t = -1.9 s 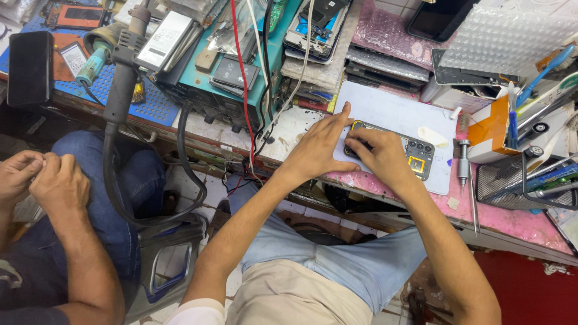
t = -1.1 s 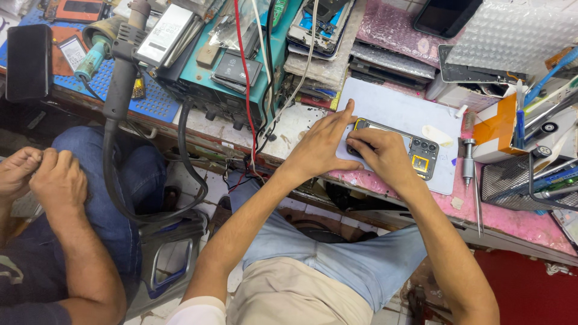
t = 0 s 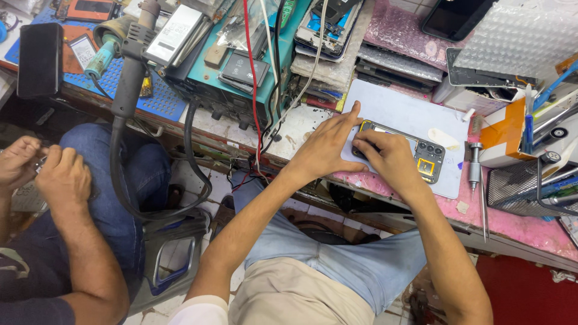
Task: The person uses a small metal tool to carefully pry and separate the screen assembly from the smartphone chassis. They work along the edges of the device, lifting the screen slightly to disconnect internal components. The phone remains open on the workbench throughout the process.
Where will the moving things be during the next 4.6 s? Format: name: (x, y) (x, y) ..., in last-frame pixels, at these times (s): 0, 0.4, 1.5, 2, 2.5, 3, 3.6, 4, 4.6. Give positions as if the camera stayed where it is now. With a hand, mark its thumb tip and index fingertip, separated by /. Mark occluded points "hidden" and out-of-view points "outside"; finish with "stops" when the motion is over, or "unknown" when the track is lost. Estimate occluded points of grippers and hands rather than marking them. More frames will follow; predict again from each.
small flat metal pry tool: (359, 146) (362, 143) (364, 137) (380, 131) stops
left hand: (364, 171)/(357, 100) (363, 171)/(356, 100) (363, 169)/(359, 101) (361, 170)/(364, 136) (360, 168)/(361, 156) (360, 166)/(353, 154) (360, 164)/(351, 157) (353, 157)/(356, 145) (357, 159)/(368, 146)
right hand: (359, 144)/(357, 138) (359, 142)/(359, 137) (362, 138)/(362, 135) (385, 124)/(383, 126) stops

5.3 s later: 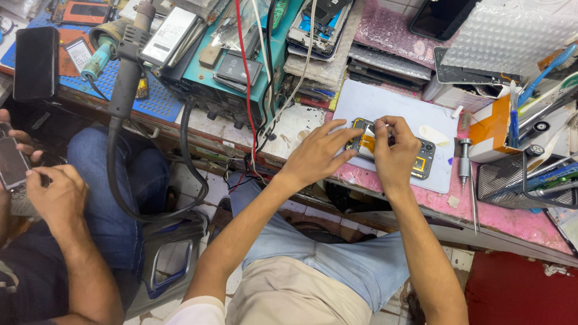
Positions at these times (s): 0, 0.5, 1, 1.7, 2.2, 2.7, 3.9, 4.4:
white toothbrush: hidden (559, 137) (559, 137) outside (399, 159) (394, 152) (417, 190) (424, 200)
small flat metal pry tool: (375, 127) (393, 131) (441, 154) stops
left hand: (354, 156)/(358, 131) (357, 158)/(355, 131) (356, 153)/(343, 152) (358, 152)/(356, 123) (355, 163)/(353, 92) (355, 160)/(352, 89) (353, 172)/(363, 102) (354, 167)/(366, 102)
right hand: (379, 121)/(379, 123) (401, 128)/(401, 127) (549, 165)/(567, 164) outside (381, 157)/(365, 138) (373, 149)/(357, 134) (398, 185)/(388, 161) (409, 194)/(400, 170)

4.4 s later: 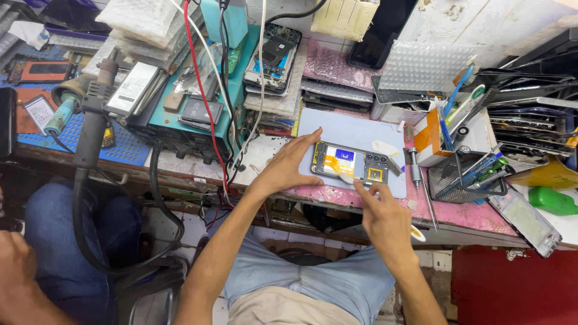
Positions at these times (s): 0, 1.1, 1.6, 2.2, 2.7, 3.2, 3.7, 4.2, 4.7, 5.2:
white toothbrush: (383, 208) (396, 189) (372, 184) (343, 174) (401, 186) (401, 187) (401, 189) (401, 189) (413, 181) (409, 183)
left hand: (319, 187)/(321, 128) (320, 181)/(318, 128) (321, 181)/(318, 128) (318, 177)/(313, 124) (373, 193)/(383, 153) (343, 186)/(343, 144) (373, 196)/(383, 145) (325, 183)/(326, 136) (358, 177)/(364, 143) (366, 177)/(363, 152)
right hand: (370, 204)/(359, 184) (379, 170)/(375, 153) (357, 170)/(352, 153) (324, 157)/(319, 143) (394, 171)/(401, 154) (391, 173)/(394, 155) (389, 173)/(394, 155) (391, 174)/(396, 156) (395, 178)/(406, 161) (393, 175)/(395, 169)

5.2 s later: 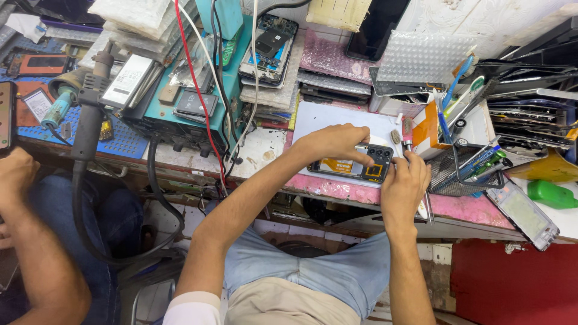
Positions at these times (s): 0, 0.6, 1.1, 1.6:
opened smartphone with exposed battery: (352, 162) (341, 192) (321, 258) (320, 267)
small flat metal pry tool: (390, 165) (390, 174) (356, 236) (320, 229)
left hand: (365, 168)/(362, 143) (335, 170)/(349, 169) (298, 220)/(337, 228) (302, 234)/(330, 235)
right hand: (392, 167)/(394, 160) (390, 175)/(395, 169) (356, 246)/(358, 226) (325, 231)/(325, 217)

